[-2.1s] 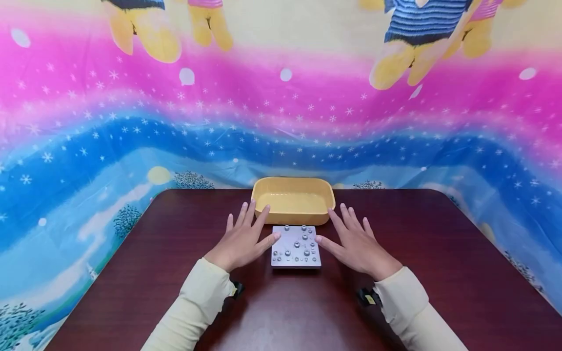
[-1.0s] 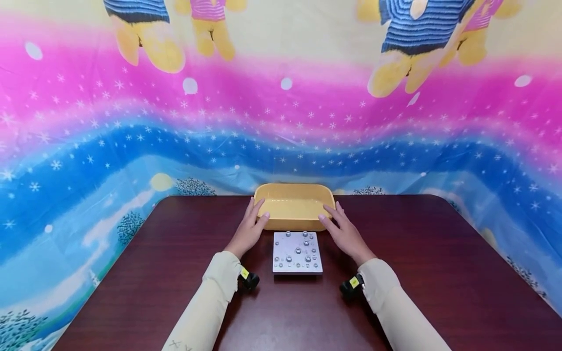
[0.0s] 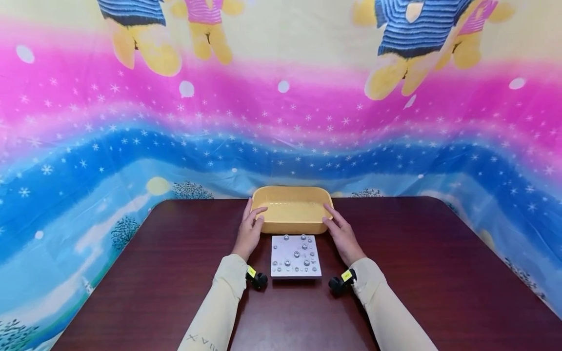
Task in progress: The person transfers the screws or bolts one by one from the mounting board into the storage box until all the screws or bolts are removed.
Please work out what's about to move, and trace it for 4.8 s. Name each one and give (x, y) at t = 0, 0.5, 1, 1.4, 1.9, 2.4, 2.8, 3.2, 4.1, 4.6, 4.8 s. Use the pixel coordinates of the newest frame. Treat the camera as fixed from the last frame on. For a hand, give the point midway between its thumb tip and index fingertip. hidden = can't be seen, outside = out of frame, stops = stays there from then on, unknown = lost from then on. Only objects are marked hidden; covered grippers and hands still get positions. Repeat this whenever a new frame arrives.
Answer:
left hand: (267, 213) (267, 217) (265, 220) (265, 224) (265, 226) (264, 223) (269, 224) stops
right hand: (328, 211) (328, 213) (328, 216) (330, 219) (330, 220) (330, 220) (334, 219) (335, 230) (313, 243) stops

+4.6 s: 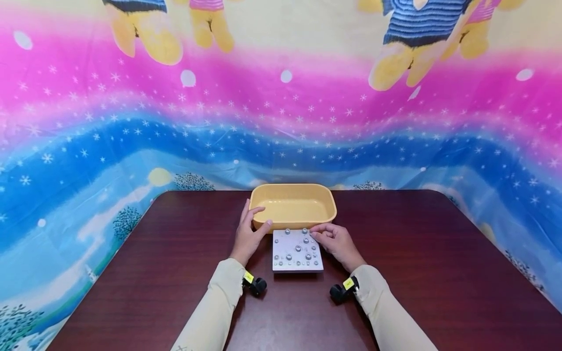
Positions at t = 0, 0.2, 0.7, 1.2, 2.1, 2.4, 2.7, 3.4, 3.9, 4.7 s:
small silver screw: (312, 232) (312, 232) (312, 233) (310, 233) (311, 220) (309, 210) (305, 206) (301, 218) stops
right hand: (314, 234) (314, 235) (313, 236) (316, 240) (317, 221) (314, 209) (309, 204) (306, 204) (311, 213) (320, 247)

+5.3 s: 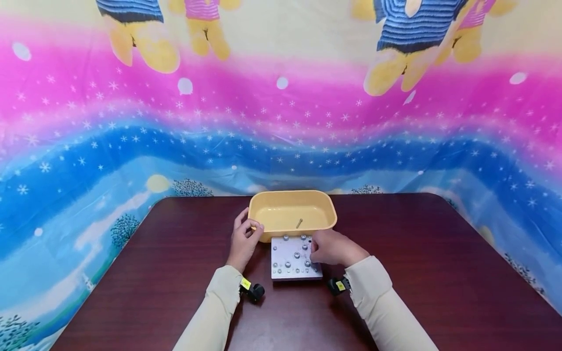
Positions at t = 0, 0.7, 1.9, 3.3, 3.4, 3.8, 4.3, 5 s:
metal mounting board: (296, 258) (297, 262) (297, 265) (296, 272) stops
small silver screw: (313, 255) (312, 258) (309, 253) (307, 232) (306, 232) hidden hidden hidden
right hand: (317, 260) (318, 262) (315, 255) (309, 231) (309, 231) (309, 225) (314, 234) (324, 280)

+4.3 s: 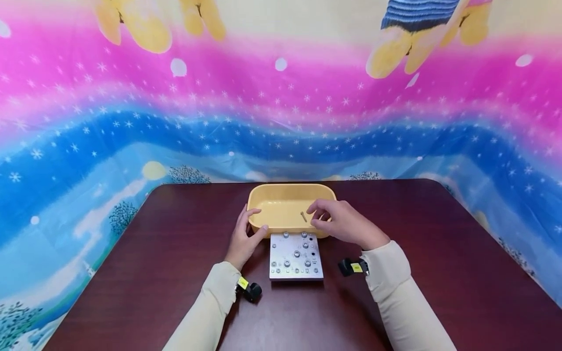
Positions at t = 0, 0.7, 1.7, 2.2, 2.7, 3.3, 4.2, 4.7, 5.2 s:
small silver screw: (316, 270) (317, 268) (316, 270) (316, 270) (315, 268) (312, 266) (302, 225) (300, 212) (300, 206)
right hand: (313, 220) (323, 265) (322, 272) (320, 272) (322, 265) (321, 263) (311, 223) (308, 210) (306, 206)

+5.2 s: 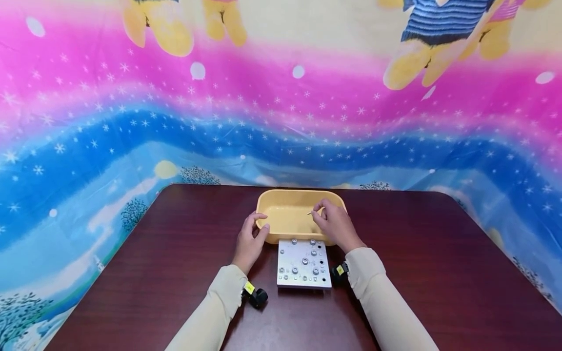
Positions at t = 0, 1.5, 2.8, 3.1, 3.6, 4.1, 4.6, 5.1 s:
right hand: (316, 213) (315, 209) (317, 247) (313, 254) (312, 258) (311, 263) stops

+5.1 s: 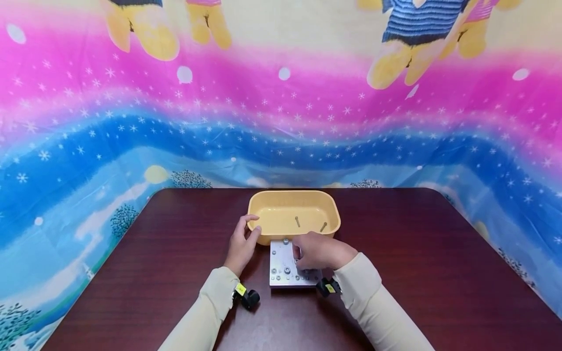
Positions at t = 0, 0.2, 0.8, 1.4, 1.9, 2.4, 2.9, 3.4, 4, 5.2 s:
large silver bolt: (297, 259) (297, 259) (297, 258) (297, 258) (298, 257) (298, 255) (298, 243) (300, 224) (305, 221) (308, 222)
right hand: (301, 264) (302, 264) (294, 258) (301, 262) (302, 259) (302, 257) (302, 243) (306, 225) (311, 220) (313, 220)

